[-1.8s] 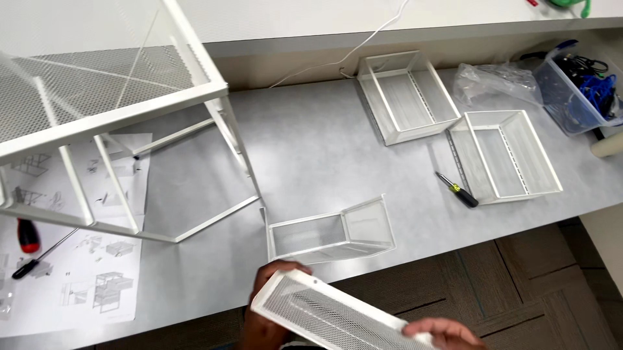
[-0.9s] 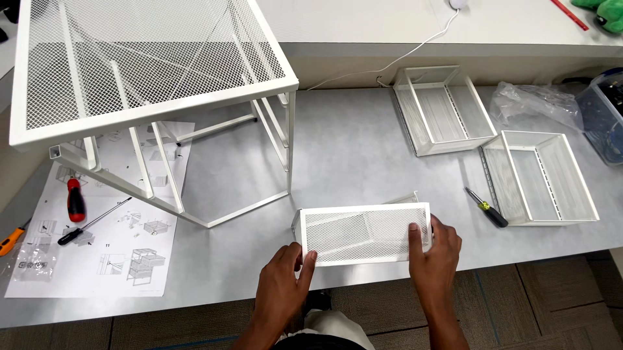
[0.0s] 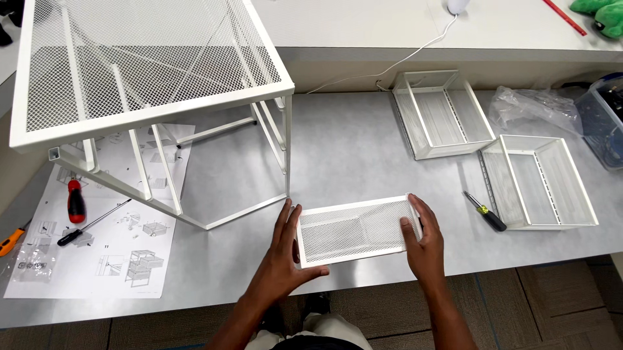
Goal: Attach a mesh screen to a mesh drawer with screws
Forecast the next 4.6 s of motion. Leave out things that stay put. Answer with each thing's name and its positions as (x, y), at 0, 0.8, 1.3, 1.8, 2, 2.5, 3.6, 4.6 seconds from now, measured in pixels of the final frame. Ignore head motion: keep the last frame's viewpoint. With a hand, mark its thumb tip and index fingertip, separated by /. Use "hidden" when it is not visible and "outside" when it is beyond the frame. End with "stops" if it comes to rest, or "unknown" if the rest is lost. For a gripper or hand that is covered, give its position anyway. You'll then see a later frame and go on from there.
white mesh screen panel: (358, 231) (356, 230) (356, 229) (353, 229) (353, 229) (351, 224) (385, 228) (391, 231)
left hand: (327, 273)/(299, 208) (321, 268)/(302, 207) (321, 268)/(303, 207) (322, 272)/(299, 211) (322, 272)/(298, 211) (322, 264)/(298, 202) (154, 257)/(151, 254) (140, 225)/(144, 225)
right hand: (406, 220)/(409, 197) (404, 258)/(395, 205) (393, 258)/(387, 198) (393, 255)/(381, 196) (393, 255)/(380, 196) (391, 255)/(381, 197) (415, 263)/(407, 199) (409, 261)/(428, 221)

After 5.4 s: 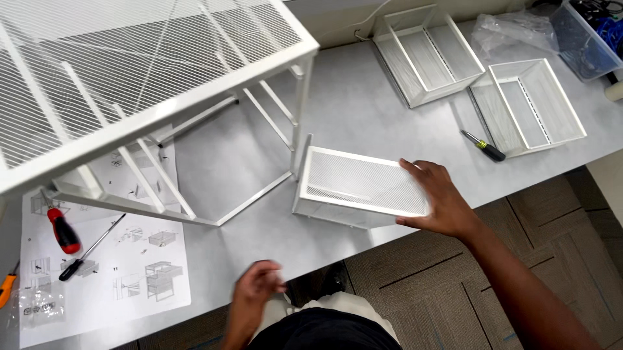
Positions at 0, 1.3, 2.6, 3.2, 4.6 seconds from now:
white mesh screen panel: (365, 183) (365, 179) (367, 176) (361, 178) (356, 171)
white mesh drawer body: (350, 197) (359, 202) (363, 199) (356, 197) (350, 191)
small white screw: hidden (301, 185) (303, 191) (396, 218) (382, 211)
left hand: (271, 271)/(273, 264) (300, 186)/(298, 181) (296, 194)/(290, 189) (394, 222)/(392, 216) (382, 213)/(378, 211)

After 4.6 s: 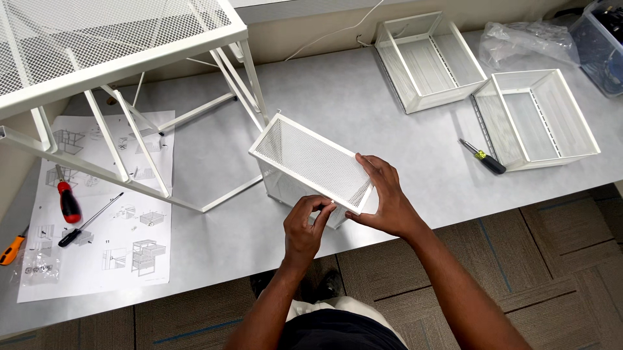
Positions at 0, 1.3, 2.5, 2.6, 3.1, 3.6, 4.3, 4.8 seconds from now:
white mesh screen panel: (312, 162) (314, 164) (311, 181) (310, 184) (331, 183) (344, 182) (337, 181) (323, 183)
white mesh drawer body: (305, 181) (307, 181) (308, 200) (307, 203) (313, 200) (320, 196) (314, 192) (305, 191)
left hand: (332, 204)/(328, 202) (333, 203)/(336, 196) (265, 185)/(256, 170) (268, 192)/(258, 179) (233, 231)/(234, 220) (155, 235)/(152, 232) (156, 226)/(155, 223) (181, 229)/(180, 224)
right hand: (345, 219)/(357, 159) (355, 216)/(363, 157) (356, 225)/(364, 163) (356, 226)/(366, 163) (368, 224)/(373, 163) (379, 225)/(379, 164) (369, 229)/(375, 167) (354, 233)/(367, 168)

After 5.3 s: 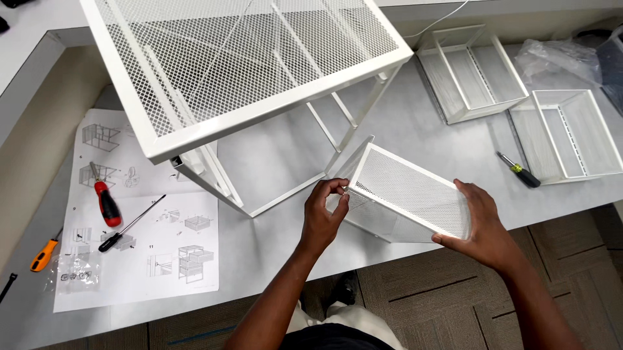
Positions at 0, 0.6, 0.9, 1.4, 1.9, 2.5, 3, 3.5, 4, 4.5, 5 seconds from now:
white mesh screen panel: (409, 192) (415, 188) (420, 185) (436, 193) (436, 218) (436, 218) (429, 212) (416, 211) (399, 206) (395, 204) (392, 205)
white mesh drawer body: (387, 205) (390, 206) (395, 205) (405, 207) (412, 218) (412, 218) (409, 216) (393, 214) (383, 211) (379, 210) (373, 210)
small white screw: (345, 188) (346, 193) (351, 194) (358, 208) (375, 257) (387, 244) (380, 238) (381, 244) (402, 253) (392, 249) (390, 248)
left hand: (345, 197)/(347, 183) (345, 198)/(346, 187) (349, 202)/(350, 191) (356, 215)/(358, 206) (374, 253)/(372, 250) (398, 208)/(395, 189) (394, 209)/(385, 208) (380, 214)/(374, 222) (366, 215)/(369, 228) (363, 214)/(371, 224) (366, 215)/(375, 224)
right hand: (436, 240)/(457, 183) (389, 215)/(407, 158) (391, 211)/(407, 155) (395, 216)/(402, 175) (375, 263)/(378, 253) (386, 250)/(386, 245) (381, 242)/(381, 239) (381, 248)/(382, 246) (407, 256)/(401, 253) (394, 250)/(392, 246) (391, 247)/(393, 244)

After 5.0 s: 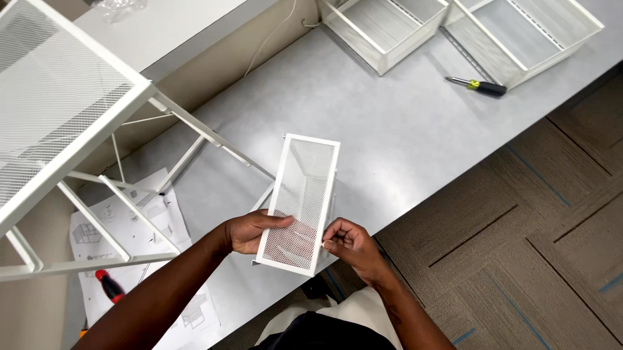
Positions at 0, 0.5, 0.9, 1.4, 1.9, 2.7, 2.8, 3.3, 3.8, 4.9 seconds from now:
white mesh screen panel: (299, 204) (300, 205) (305, 209) (305, 212) (307, 207) (319, 213) (317, 212) (329, 203) (336, 204) (284, 226)
white mesh drawer body: (300, 211) (299, 212) (306, 216) (307, 219) (309, 213) (310, 221) (310, 223) (309, 228) (308, 228) (304, 221)
small white screw: (323, 243) (328, 242) (333, 251) (333, 257) hidden hidden hidden hidden hidden hidden
left hand: (292, 220)/(308, 223) (294, 224)/(309, 226) (298, 229)/(313, 231) (297, 231)/(313, 234) (292, 211)/(305, 216) (257, 259)/(266, 248) (257, 258)/(265, 249) (228, 295)/(229, 284) (187, 295)/(177, 289) (187, 293)/(189, 292)
right hand: (323, 242)/(327, 238) (327, 244)/(331, 242) (332, 250)/(335, 245) (329, 255)/(333, 249) (326, 262)/(328, 253) (365, 194)/(373, 168) (360, 190)/(366, 163) (335, 191)/(351, 157) (334, 195)/(357, 166) (246, 291)/(246, 281)

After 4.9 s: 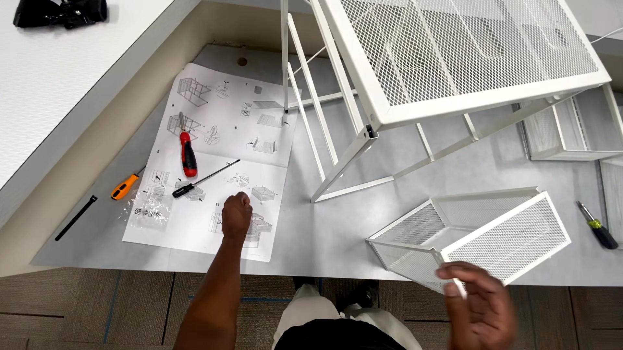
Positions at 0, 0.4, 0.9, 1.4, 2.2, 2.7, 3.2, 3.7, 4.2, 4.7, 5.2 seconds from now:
small white screw: hidden (250, 210) (310, 214) (332, 226) (386, 274) (392, 277) (393, 283) (410, 294) (457, 336) (448, 304) (460, 303)
left hand: (244, 207)/(247, 207) (251, 204)/(248, 202) (308, 214)/(304, 214) (334, 225)/(333, 218) (387, 281)/(380, 275) (393, 281)/(384, 275) (390, 282)/(382, 280) (408, 296)/(403, 294) (466, 342)/(462, 339) (464, 303)/(457, 246) (461, 302)/(455, 244)
right hand: (456, 283)/(459, 275) (346, 257)/(341, 254) (313, 221)/(310, 208) (336, 231)/(334, 222) (388, 282)/(393, 273) (397, 285)/(401, 280) (393, 289)/(399, 285) (410, 304)/(415, 300) (448, 335)/(450, 330) (449, 311)/(446, 300) (465, 305)/(463, 298)

